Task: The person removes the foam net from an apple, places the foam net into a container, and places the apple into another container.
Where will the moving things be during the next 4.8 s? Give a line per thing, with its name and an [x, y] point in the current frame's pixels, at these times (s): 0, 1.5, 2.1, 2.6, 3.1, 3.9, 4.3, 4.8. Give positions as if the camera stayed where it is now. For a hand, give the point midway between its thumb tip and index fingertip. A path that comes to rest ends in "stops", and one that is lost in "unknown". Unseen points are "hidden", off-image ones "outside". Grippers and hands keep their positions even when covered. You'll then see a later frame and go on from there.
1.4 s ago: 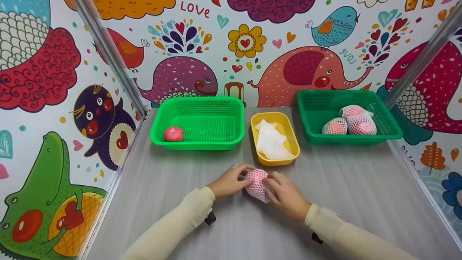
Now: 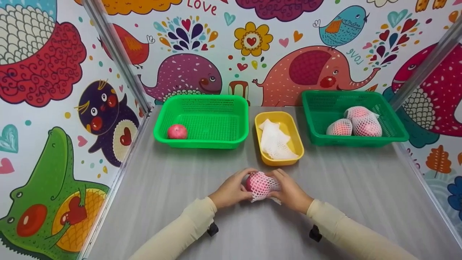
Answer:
pink-red apple: [256, 184] [249, 184] [249, 185] [248, 185] [249, 184] [249, 184] [250, 181] [223, 142]
white foam net: [263, 186] [288, 134] [274, 134] [275, 136] [274, 136] stops
left hand: [256, 187] [253, 187] [252, 189] [252, 189] [251, 188] [251, 189] [252, 184] [224, 143]
right hand: [264, 189] [293, 134] [278, 133] [274, 142] unknown

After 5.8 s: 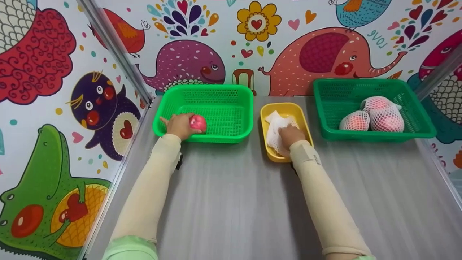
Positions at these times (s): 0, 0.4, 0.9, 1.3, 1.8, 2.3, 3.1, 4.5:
white foam net: [279, 128] [280, 127] [280, 127] [282, 127] [283, 127] [283, 124] [290, 129] [290, 129]
red-yellow apple: [355, 122] [355, 122] [355, 122] [355, 122] [355, 122] [355, 122] hidden [339, 121]
white foam net: [354, 121] [354, 121] [354, 121] [354, 121] [354, 121] [354, 121] hidden [337, 120]
left hand: [197, 126] [197, 126] [195, 122] [204, 166] [220, 213] [221, 218] stops

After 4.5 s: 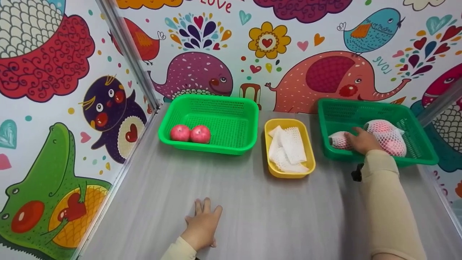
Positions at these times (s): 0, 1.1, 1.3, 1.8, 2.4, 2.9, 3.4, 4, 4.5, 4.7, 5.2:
red-yellow apple: [341, 141] [338, 139] [337, 138] [338, 135] [349, 129] [356, 131] [343, 147] [313, 172] [282, 205] [275, 207] [272, 210]
white foam net: [339, 140] [336, 138] [335, 136] [336, 133] [346, 127] [353, 129] [339, 146] [310, 170] [279, 204] [272, 206] [270, 209]
left hand: [218, 231] [218, 232] [218, 231] [218, 231] [218, 232] [217, 232] [217, 231] [217, 232] [221, 228] [236, 219] [255, 210]
right hand: [350, 134] [340, 138] [337, 139] [337, 139] [346, 134] [353, 134] [339, 153] [307, 180] [279, 211] [271, 214] [269, 217]

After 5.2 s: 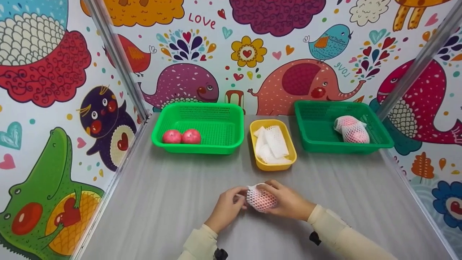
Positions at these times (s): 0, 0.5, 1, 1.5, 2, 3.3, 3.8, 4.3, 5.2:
red-yellow apple: [263, 199] [265, 200] [264, 199] [262, 198] [261, 199] [256, 196] [253, 195] [250, 200] [251, 201]
white foam net: [261, 198] [263, 200] [265, 200] [266, 198] [268, 200] [263, 196] [265, 195] [277, 184] [266, 142]
left hand: [247, 198] [253, 199] [259, 203] [256, 201] [254, 201] [253, 198] [251, 197] [252, 202] [252, 204]
right hand: [260, 203] [264, 201] [265, 201] [267, 198] [274, 197] [271, 197] [274, 195] [285, 175] [266, 146]

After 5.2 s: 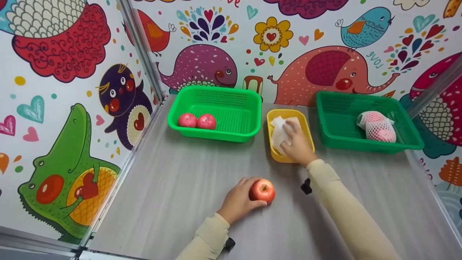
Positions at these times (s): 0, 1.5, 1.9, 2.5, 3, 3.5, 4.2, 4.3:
red-yellow apple: [263, 191] [252, 153] [235, 116] [225, 117] [226, 125] stops
white foam net: [283, 132] [293, 129] stops
left hand: [264, 194] [256, 156] [238, 121] [226, 121] [227, 126] [226, 123] [238, 142] [238, 155]
right hand: [283, 137] [275, 155] stops

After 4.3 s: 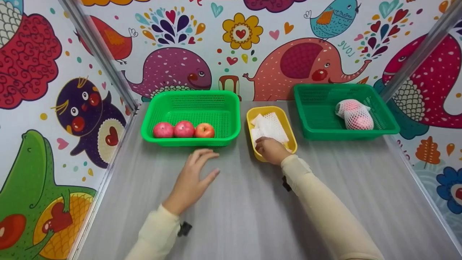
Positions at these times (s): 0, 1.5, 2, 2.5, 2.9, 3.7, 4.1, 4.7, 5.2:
pink-red apple: [359, 121] hidden hidden [363, 114] [361, 106] [331, 132] [306, 165] [266, 187] [258, 191]
white foam net: [358, 118] hidden hidden [362, 110] [363, 102] [335, 131] [308, 163] [269, 186] [262, 190]
left hand: [219, 164] [169, 211] [173, 212] [177, 214] [184, 210] [230, 209] [247, 207] [249, 197] [248, 195]

